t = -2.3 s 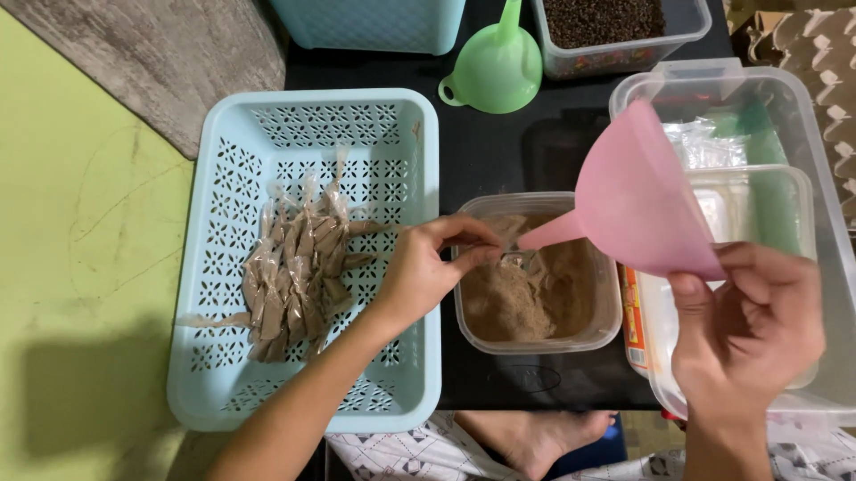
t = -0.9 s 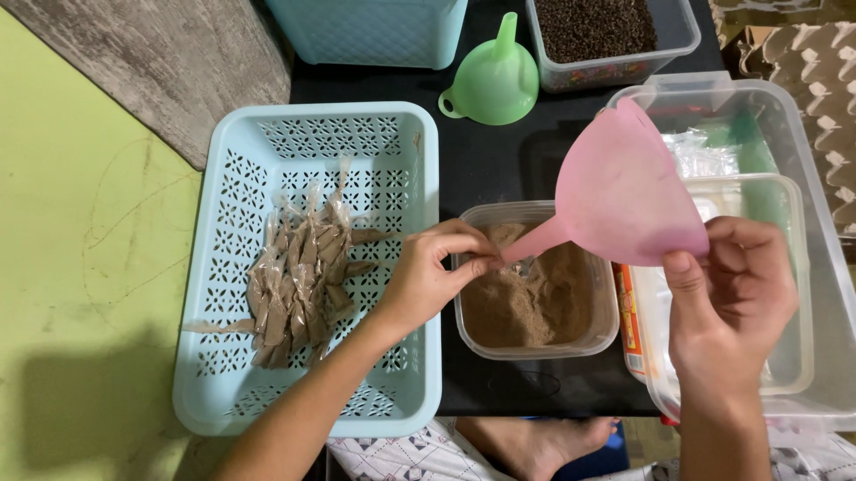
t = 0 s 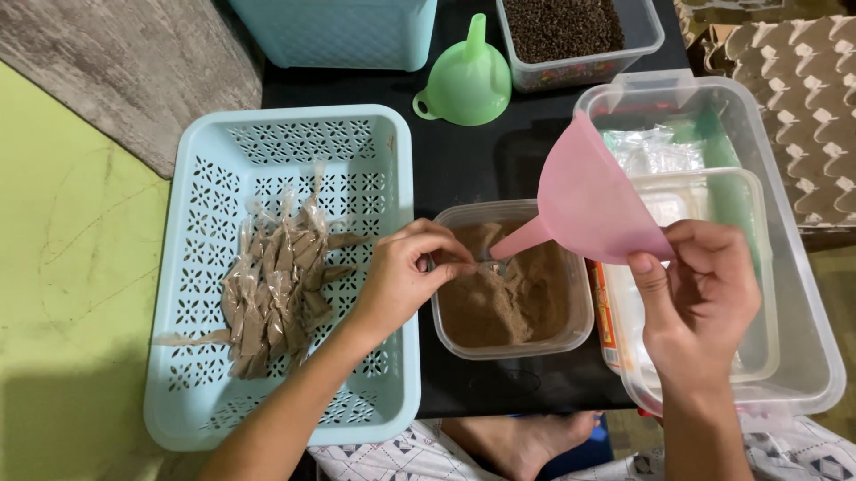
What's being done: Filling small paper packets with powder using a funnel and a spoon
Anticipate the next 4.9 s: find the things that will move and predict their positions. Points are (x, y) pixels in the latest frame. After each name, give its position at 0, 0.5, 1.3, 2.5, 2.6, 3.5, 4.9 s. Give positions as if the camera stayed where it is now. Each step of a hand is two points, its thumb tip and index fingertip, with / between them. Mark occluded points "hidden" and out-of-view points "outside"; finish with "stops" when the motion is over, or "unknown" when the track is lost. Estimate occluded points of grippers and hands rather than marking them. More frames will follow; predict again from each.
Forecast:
pink plastic funnel: (588, 196) (597, 196) (597, 193) (572, 202) (569, 205) (570, 202) hidden
left hand: (475, 270)/(472, 262) (474, 266)/(475, 257) (472, 266)/(475, 257) (478, 268)/(478, 248) (476, 269)/(478, 247) (483, 266)/(484, 238) unknown
right hand: (641, 252)/(670, 242) (652, 252)/(677, 237) (648, 248)/(673, 237) (615, 266)/(649, 251) (605, 270)/(638, 255) (603, 271)/(633, 251) (535, 243)/(528, 238)

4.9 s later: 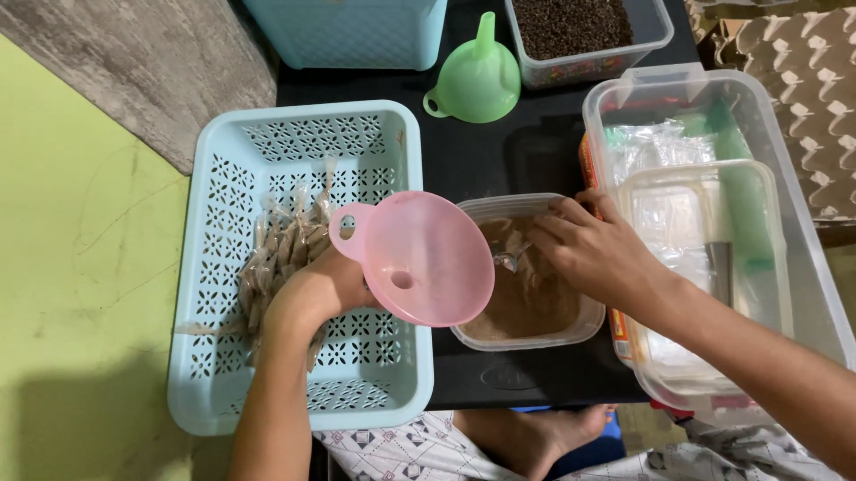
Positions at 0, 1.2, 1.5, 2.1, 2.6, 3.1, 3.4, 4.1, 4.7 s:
small metal spoon: (515, 255) (418, 251) (506, 181) (509, 255) (539, 240) (439, 234) (443, 211) (505, 250) (527, 244)
right hand: (541, 239)/(535, 234) (479, 237)/(446, 228) (564, 183)/(550, 167) (556, 251)/(546, 246) (584, 226)/(566, 226) (501, 226)/(475, 215) (525, 201)/(489, 203) (544, 243)/(537, 242) (570, 239)/(555, 234)

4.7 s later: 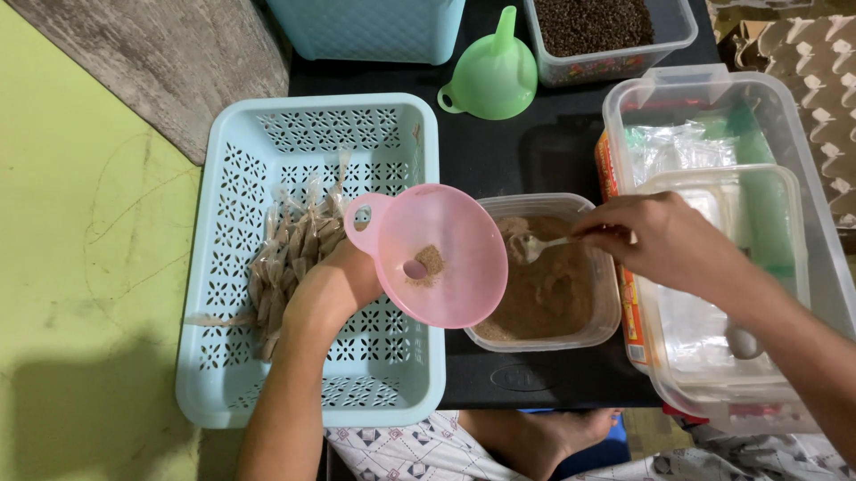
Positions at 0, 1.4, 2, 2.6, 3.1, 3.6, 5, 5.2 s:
small metal spoon: (546, 244) (446, 242) (565, 216) (517, 266) (553, 216) (470, 247) (452, 277) (443, 252)
right hand: (590, 240)/(574, 235) (503, 246)/(482, 234) (615, 205)/(616, 211) (562, 258)/(551, 259) (625, 207)/(599, 207) (538, 245)/(505, 239) (513, 263)/(480, 258) (503, 249)/(474, 235)

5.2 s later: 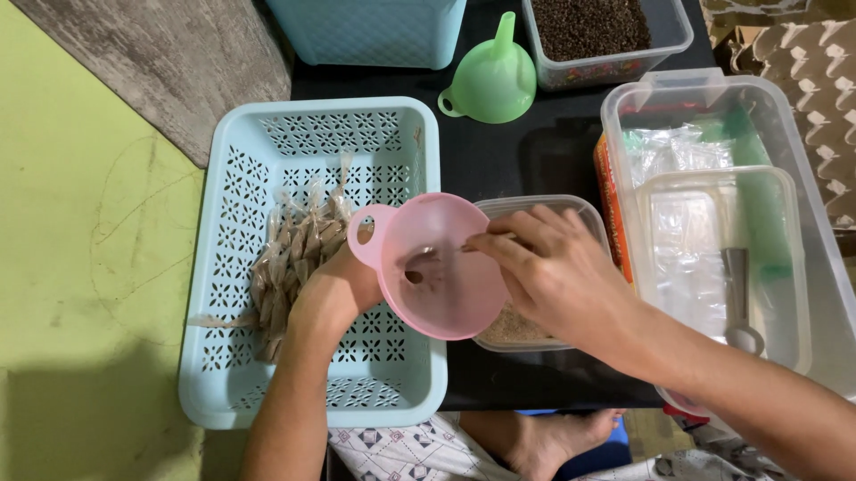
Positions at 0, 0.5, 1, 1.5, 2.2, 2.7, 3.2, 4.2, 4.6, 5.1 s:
pink plastic funnel: hidden hidden (414, 234) (458, 131) (491, 140) (475, 139) (471, 150) (511, 153) (528, 170) (554, 189)
small metal spoon: (443, 254) (542, 188) (528, 267) (515, 265) (510, 269) stops
small clear packet: hidden hidden hidden hidden (535, 270) (531, 267) (531, 268) (528, 280) (523, 284) (519, 288)
right hand: (503, 252)/(474, 237) (632, 214)/(590, 197) (561, 287)/(556, 271) (530, 258)/(536, 239) (532, 241)/(497, 253) (516, 227)/(491, 240) (522, 246)/(517, 275) (534, 258)/(497, 260) (528, 274)/(497, 258) (540, 269)/(507, 243)

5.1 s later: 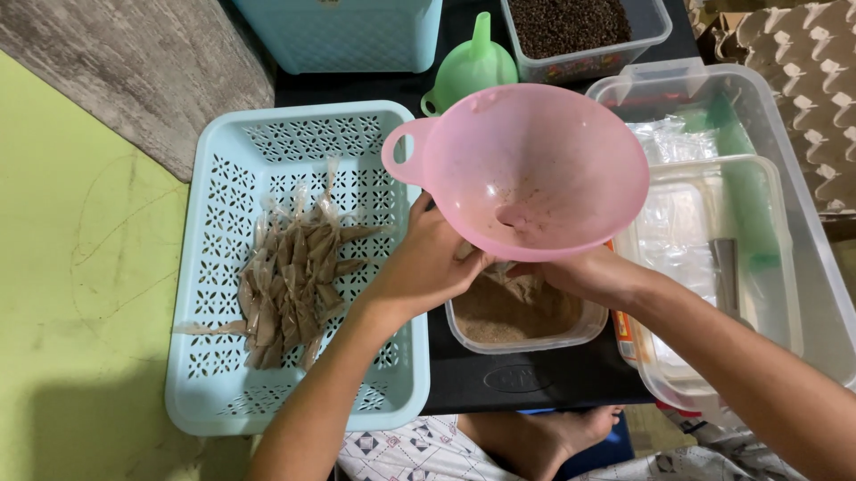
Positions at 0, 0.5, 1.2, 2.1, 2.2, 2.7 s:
pink plastic funnel: (530, 172) (498, 152) (458, 144) (462, 134) (451, 129) (454, 129)
left hand: (502, 256)/(504, 225) (506, 250)/(507, 215) (510, 250)/(513, 219) (505, 242)/(507, 199) stops
right hand: (521, 252)/(489, 229) (529, 235)/(494, 229) (516, 241)/(492, 262) (505, 281)/(509, 285) (504, 288)/(509, 286) (511, 280)/(507, 275)

